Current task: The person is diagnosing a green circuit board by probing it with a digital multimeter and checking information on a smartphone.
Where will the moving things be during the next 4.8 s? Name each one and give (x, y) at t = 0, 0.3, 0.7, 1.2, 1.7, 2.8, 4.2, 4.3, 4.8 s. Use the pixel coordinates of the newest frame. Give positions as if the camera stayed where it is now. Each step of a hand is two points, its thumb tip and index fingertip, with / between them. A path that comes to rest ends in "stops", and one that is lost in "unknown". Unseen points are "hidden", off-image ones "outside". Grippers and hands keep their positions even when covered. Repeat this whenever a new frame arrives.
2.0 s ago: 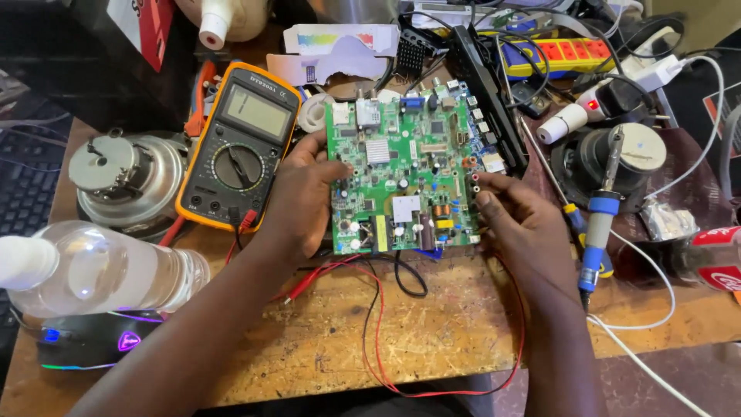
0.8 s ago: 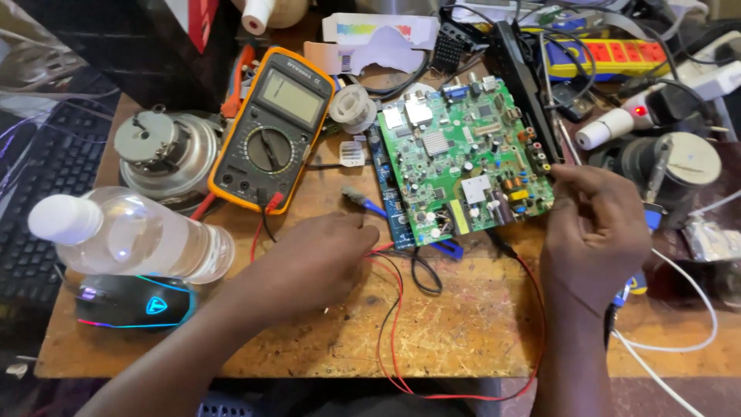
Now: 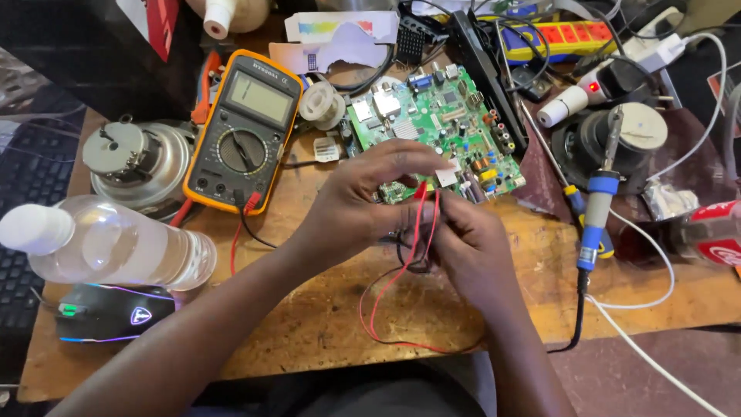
green circuit board: (435, 137) (435, 137) (435, 137) (435, 137) (432, 141) (428, 146) (428, 153) stops
red multimeter probe: (419, 192) (424, 199) (419, 120) (435, 131) (417, 135) (458, 147) (454, 159) stops
black multimeter probe: hidden hidden hidden (526, 136) (532, 143) (525, 158) (490, 160) stops
left hand: (436, 207)/(448, 169) (433, 201)/(445, 188) (431, 137)/(436, 108) (441, 140)/(449, 119) (423, 143)/(429, 128) (459, 155)/(465, 142) (446, 164)/(462, 158) stops
right hand: (426, 213)/(415, 233) (420, 215)/(422, 192) (545, 123)/(533, 120) (529, 129)/(524, 116) (510, 134)/(498, 125) (498, 147)/(509, 141) (480, 161)/(475, 149) stops

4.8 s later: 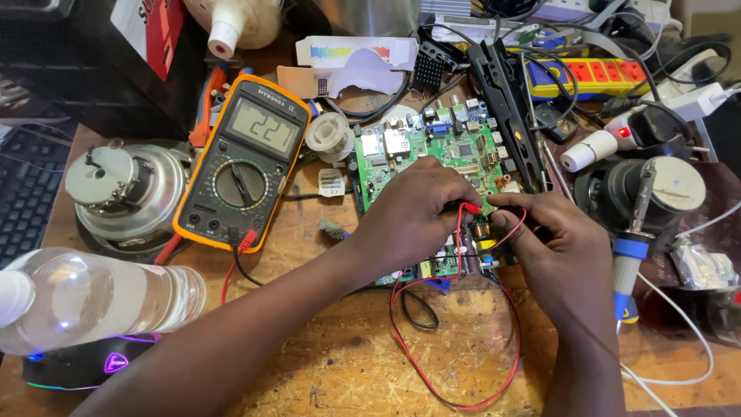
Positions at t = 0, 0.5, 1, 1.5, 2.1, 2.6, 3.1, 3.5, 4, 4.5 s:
left hand: (459, 212)/(475, 211) (480, 223)/(486, 212) (482, 224)/(488, 212) (483, 224)/(487, 216) (481, 226)/(485, 217) (483, 222)/(482, 218) (484, 223)/(481, 217) (475, 207)/(478, 203) stops
right hand: (498, 216)/(494, 200) (517, 203)/(503, 197) (514, 204)/(500, 197) (511, 207)/(500, 195) (510, 208)/(499, 195) (506, 209)/(497, 196) (508, 207)/(497, 196) (508, 205)/(500, 194) (516, 204)/(502, 203) (507, 209)/(495, 202)

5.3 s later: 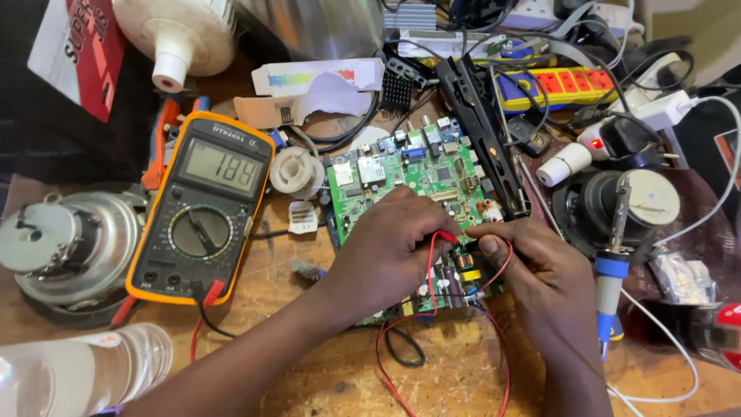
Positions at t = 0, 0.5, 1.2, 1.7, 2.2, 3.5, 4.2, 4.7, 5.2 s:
red multimeter probe: (446, 236) (446, 237) (448, 244) (449, 244) (431, 231) (435, 231) (434, 231) (435, 232) (426, 224)
left hand: (452, 243)/(455, 242) (455, 245)/(454, 242) (459, 255)/(463, 244) (447, 250)/(459, 251) (431, 243)/(441, 239) (436, 238)/(445, 235) (437, 238)/(446, 235) (437, 238)/(446, 237) (427, 236)/(436, 231)
right hand: (485, 239)/(470, 232) (488, 243)/(470, 235) (485, 238)/(473, 229) (485, 244)/(471, 227) (484, 239)/(469, 224) (478, 251)/(466, 229) stops

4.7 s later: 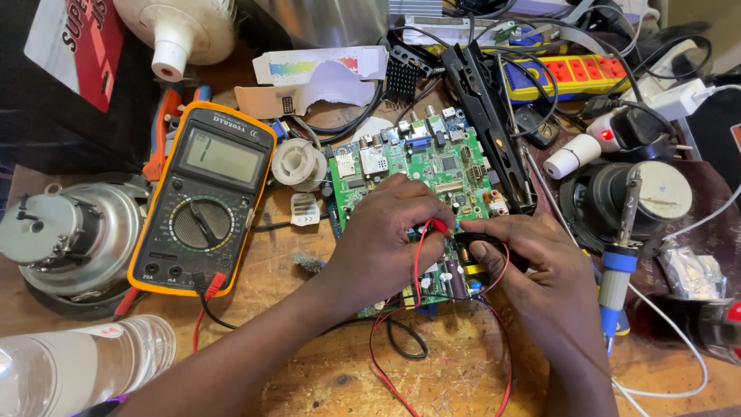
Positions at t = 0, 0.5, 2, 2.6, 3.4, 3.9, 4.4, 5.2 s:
red multimeter probe: (439, 225) (430, 216) (426, 214) (444, 215) (429, 191) (416, 212) (420, 216) (418, 218)
black multimeter probe: (475, 237) (474, 234) (471, 235) (490, 226) (480, 229) (470, 231) stops
left hand: (440, 231)/(450, 230) (431, 228)/(440, 224) (428, 225)/(434, 221) (447, 221)/(441, 219) (446, 204)/(450, 194) (416, 222)/(428, 218) (424, 227)/(434, 225) (417, 227)/(432, 230)
right hand: (474, 248)/(466, 226) (477, 245)/(467, 222) (472, 246)/(464, 222) (491, 237)/(482, 212) (484, 239)/(474, 215) (469, 244)/(464, 218) stops

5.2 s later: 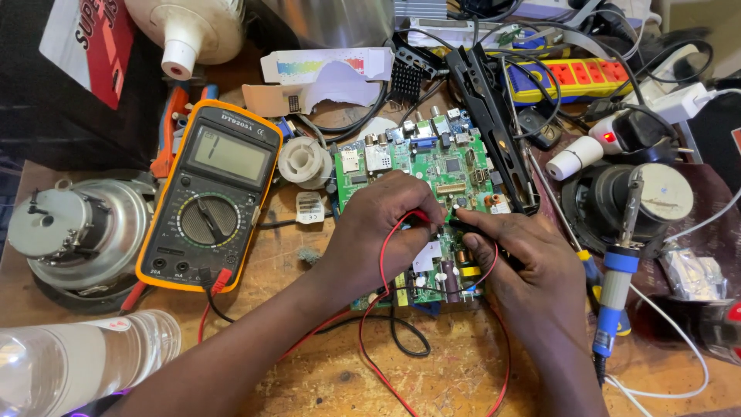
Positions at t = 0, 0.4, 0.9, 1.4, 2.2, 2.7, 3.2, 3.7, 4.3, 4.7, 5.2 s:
green circuit board: (421, 215) (421, 215) (421, 215) (421, 215) (425, 227) (415, 202) (424, 154) (490, 112) (425, 197) (426, 195) (434, 194)
red multimeter probe: (421, 215) (420, 215) (421, 212) (367, 168) (341, 208) (323, 257) (338, 254) (343, 288) (334, 276) (338, 275) (364, 225)
black multimeter probe: (471, 228) (470, 228) (488, 218) (511, 200) (492, 171) (529, 158) hidden hidden (476, 186) (525, 167) (496, 241)
left hand: (420, 225)/(435, 228) (424, 223)/(435, 227) (432, 225)/(436, 222) (381, 176)/(392, 159) (345, 210)/(349, 198) (370, 211)/(364, 184) (361, 216)/(369, 185) (370, 261)/(361, 220) (293, 320)/(299, 324) (344, 295)/(302, 305) (374, 235)/(392, 238)
right hand: (468, 239)/(462, 215) (467, 240)/(460, 214) (491, 227)/(485, 204) (513, 196)/(498, 178) (479, 175)/(474, 148) (500, 149)/(513, 129) (514, 148)/(515, 130) (569, 147)/(618, 134) (535, 254)/(478, 222) (508, 162)/(496, 150) (477, 266)/(453, 263)

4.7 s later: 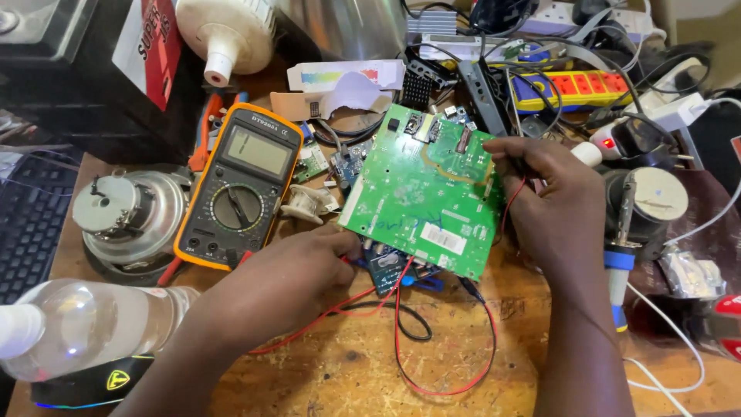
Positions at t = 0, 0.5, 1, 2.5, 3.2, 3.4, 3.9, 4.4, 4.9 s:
red multimeter probe: (345, 259) (368, 211) (408, 187) (416, 184) (420, 190) (421, 188) (421, 185) (424, 180) (407, 192)
black multimeter probe: (515, 166) (489, 233) (454, 215) (476, 187) (469, 187) (469, 184) stops
left hand: (350, 278)/(312, 285) (376, 220)/(392, 222) (416, 196)/(423, 187) (420, 187)/(421, 185) (426, 191)/(427, 191) (426, 191)/(429, 189) (430, 186)/(433, 186) (430, 185)/(432, 179) (432, 184)/(446, 170)
right hand: (501, 161)/(490, 150) (471, 256)/(450, 252) (424, 224)/(418, 217) (466, 197)/(469, 183) (460, 193)/(462, 181) (463, 190)/(463, 177) (462, 191)/(462, 178) (470, 185)/(472, 171) (464, 185)/(465, 170)

